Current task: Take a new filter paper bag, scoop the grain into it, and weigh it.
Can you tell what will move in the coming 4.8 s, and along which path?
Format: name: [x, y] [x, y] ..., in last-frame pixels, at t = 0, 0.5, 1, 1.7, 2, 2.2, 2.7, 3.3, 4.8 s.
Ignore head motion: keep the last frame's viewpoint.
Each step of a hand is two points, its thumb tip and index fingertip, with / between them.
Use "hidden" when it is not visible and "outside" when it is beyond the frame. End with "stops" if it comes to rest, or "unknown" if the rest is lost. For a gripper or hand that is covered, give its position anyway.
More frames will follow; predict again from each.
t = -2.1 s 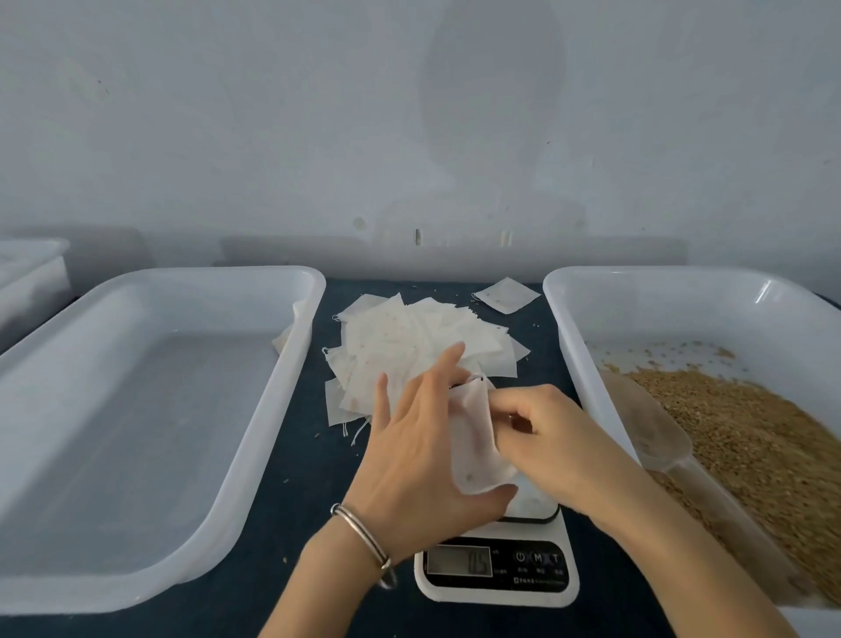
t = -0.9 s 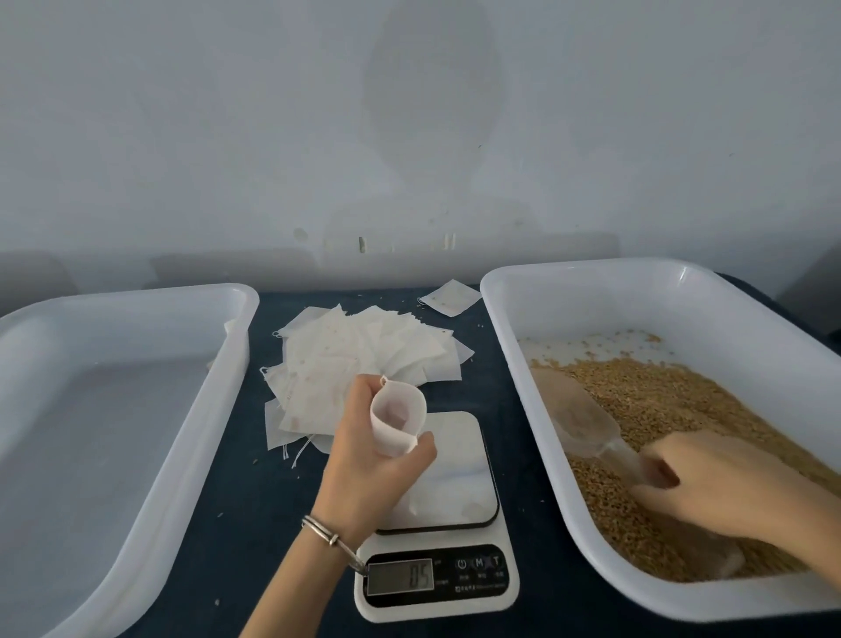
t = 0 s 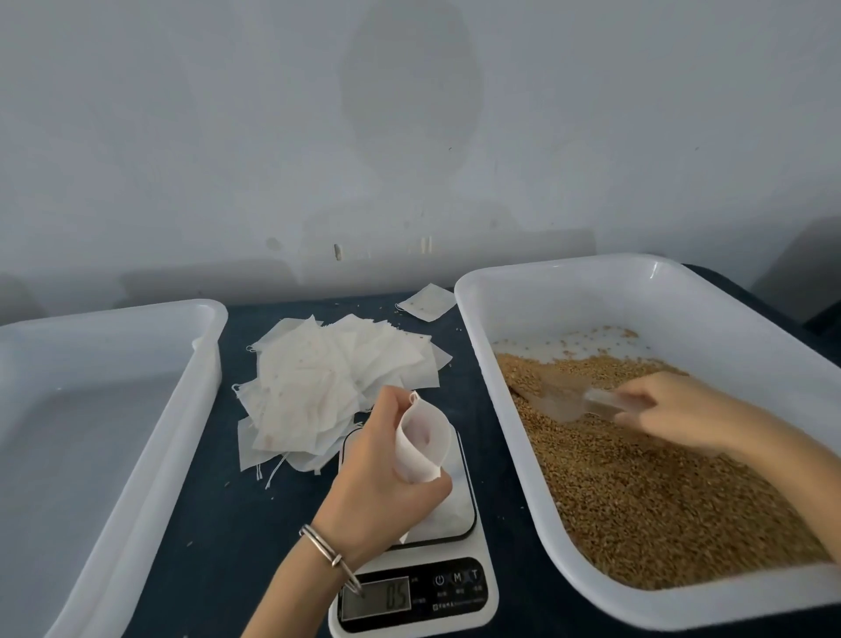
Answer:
white filter paper bag: [422, 447] [405, 439] [388, 434] [384, 419] [381, 423] [381, 424] [390, 432] [402, 441] [429, 458]
clear plastic scoop: [585, 400] [588, 405] [588, 405] [543, 366] [530, 347] [534, 318] [520, 382] [499, 379] [590, 354]
white plastic tray of grain: [657, 424] [657, 424] [624, 360] [611, 369] stops
left hand: [441, 465]/[427, 420] [425, 457]/[408, 411] [408, 451]/[392, 408] [406, 438]/[389, 392] [403, 443]/[386, 398] [406, 442]/[384, 399] [417, 449]/[396, 405] [422, 457]/[406, 411] [448, 474]/[438, 418]
right hand: [613, 425]/[606, 416] [547, 554]/[554, 528] [496, 463]/[503, 440] [541, 377]/[566, 382] [534, 355]/[544, 366] [548, 337]/[541, 319] [585, 394]/[522, 338] [542, 389]/[480, 348] [609, 372]/[593, 337]

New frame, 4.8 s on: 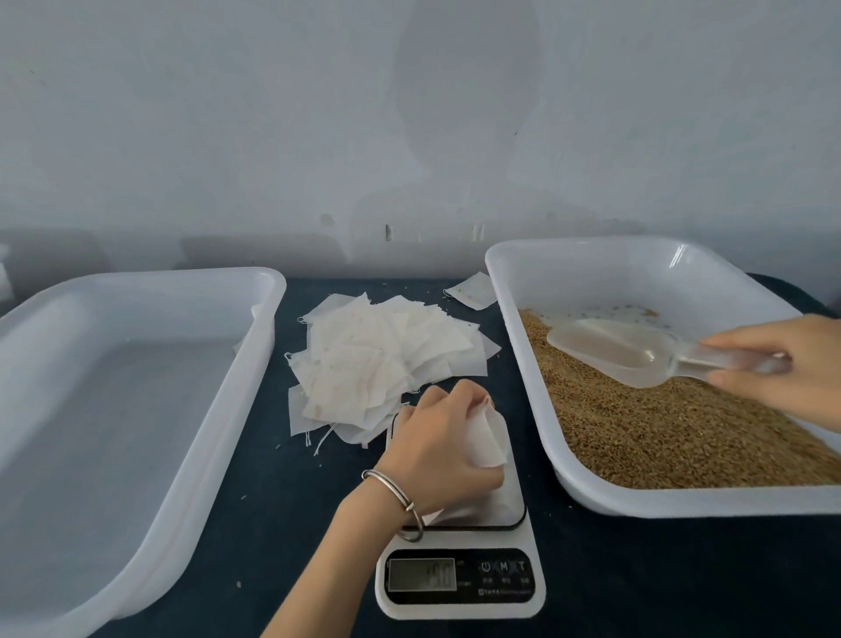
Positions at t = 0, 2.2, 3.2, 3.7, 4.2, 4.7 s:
white filter paper bag: [484, 445] hidden [467, 471] [465, 474] hidden hidden
clear plastic scoop: [668, 358] hidden [625, 395] [626, 400] hidden hidden

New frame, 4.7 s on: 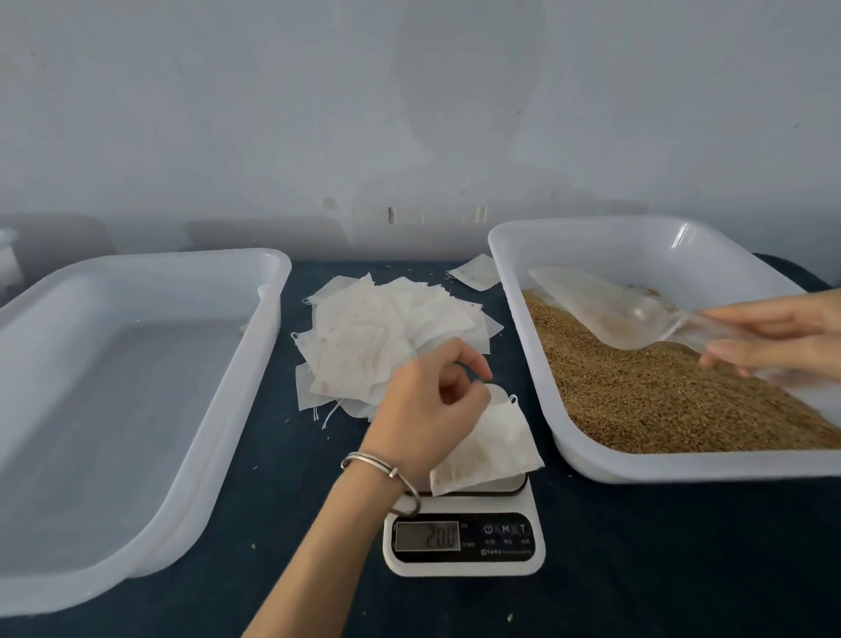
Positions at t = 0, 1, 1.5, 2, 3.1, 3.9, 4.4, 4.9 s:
white filter paper bag: hidden [502, 444] hidden hidden [456, 447] [454, 442] [450, 425] [474, 439]
clear plastic scoop: hidden hidden hidden hidden hidden hidden [636, 265] [636, 320]

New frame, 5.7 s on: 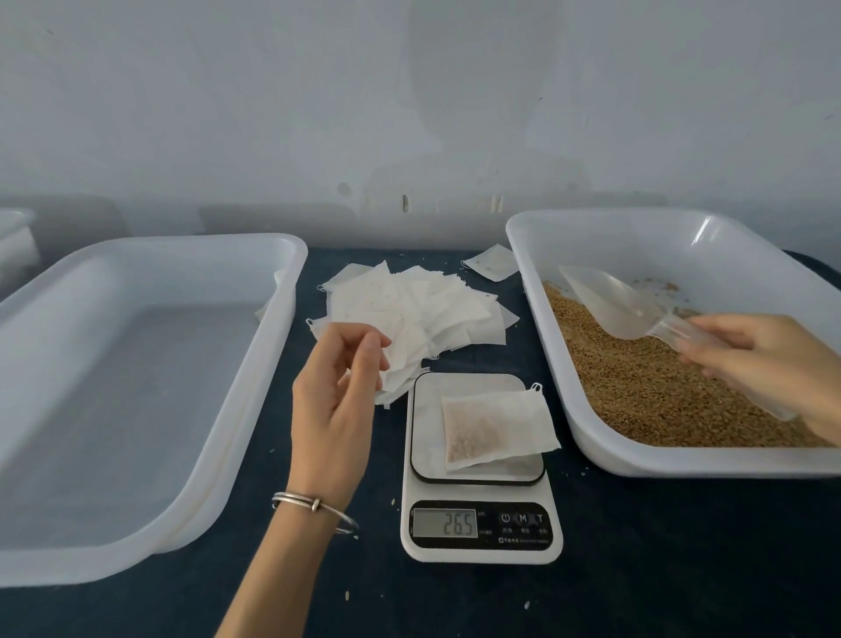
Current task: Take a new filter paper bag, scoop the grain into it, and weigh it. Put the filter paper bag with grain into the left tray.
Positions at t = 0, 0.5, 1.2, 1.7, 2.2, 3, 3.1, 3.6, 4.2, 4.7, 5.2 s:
white filter paper bag: [498, 426] [530, 424] hidden hidden [279, 281] stops
white filter paper bag: hidden hidden hidden hidden hidden hidden hidden [376, 336] [412, 338] [414, 354] [429, 397]
clear plastic scoop: [661, 325] [650, 331] hidden hidden hidden [690, 368] [692, 370] [629, 355] stops
white plastic tray, mostly empty: [126, 395] [126, 395] [126, 395] [126, 395] [128, 381] [137, 332] stops
left hand: [372, 338]/[391, 347] [571, 464]/[542, 395] unknown
right hand: [672, 344]/[666, 328] [657, 362]/[651, 337] unknown

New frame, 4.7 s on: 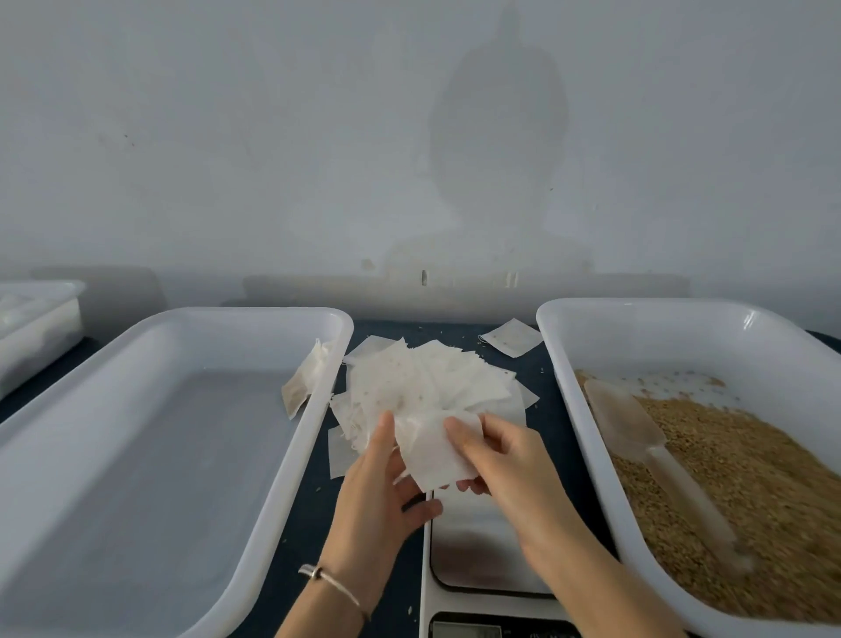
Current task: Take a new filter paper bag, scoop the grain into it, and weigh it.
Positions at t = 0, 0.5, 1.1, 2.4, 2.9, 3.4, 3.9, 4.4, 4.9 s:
white filter paper bag: [436, 447] [453, 499] [450, 475] [428, 440] [443, 458] [460, 464] [475, 464] [465, 468] [459, 475]
clear plastic scoop: [653, 453] [653, 453] [653, 453] [653, 453] [653, 453] [653, 453] [656, 456] [809, 433] [706, 457]
left hand: [401, 419]/[434, 424] [423, 451]/[447, 436] [433, 465]/[419, 462] unknown
right hand: [444, 418]/[438, 441] [449, 454]/[469, 474] [454, 438]/[465, 459] [443, 431]/[434, 453] [470, 441]/[441, 427] [470, 440]/[468, 432] [637, 481]/[682, 495] outside [732, 490]/[714, 482]

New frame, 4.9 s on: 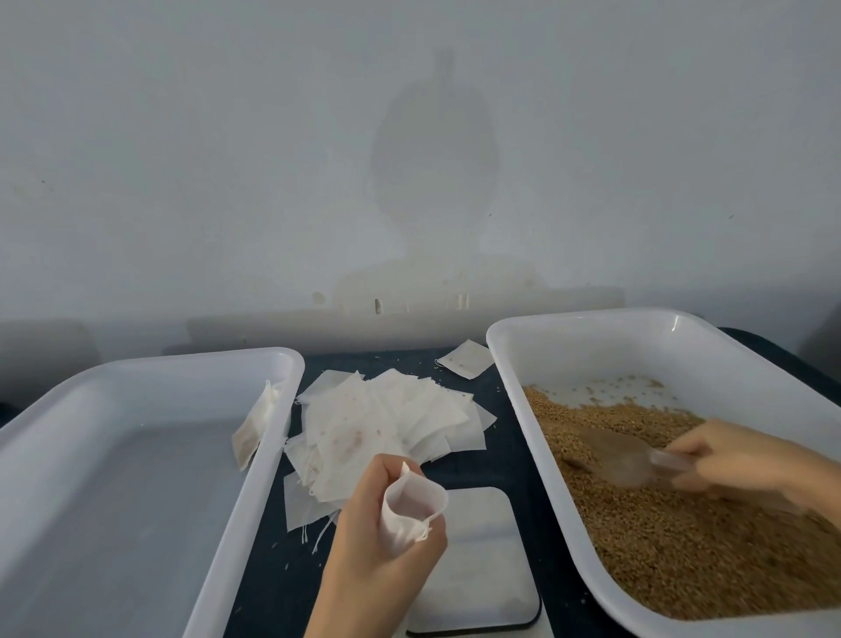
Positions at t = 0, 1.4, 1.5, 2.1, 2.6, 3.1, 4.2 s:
white filter paper bag: [411, 516] [397, 517] [398, 516] [389, 514] [388, 516] [429, 513] [461, 529]
clear plastic scoop: [650, 460] [665, 443] [670, 442] [665, 416] [680, 428] [649, 446] [591, 470]
left hand: [435, 514]/[416, 498] [427, 516]/[418, 508] [425, 519]/[412, 508] [406, 513]/[398, 504] [411, 513]/[398, 508] [451, 527]/[448, 498] [477, 546]/[472, 509]
right hand: [676, 490]/[660, 483] [685, 474]/[672, 456] [686, 474]/[672, 453] [668, 444]/[667, 408] [702, 459]/[685, 419] [691, 488]/[642, 438] [639, 494]/[565, 436]

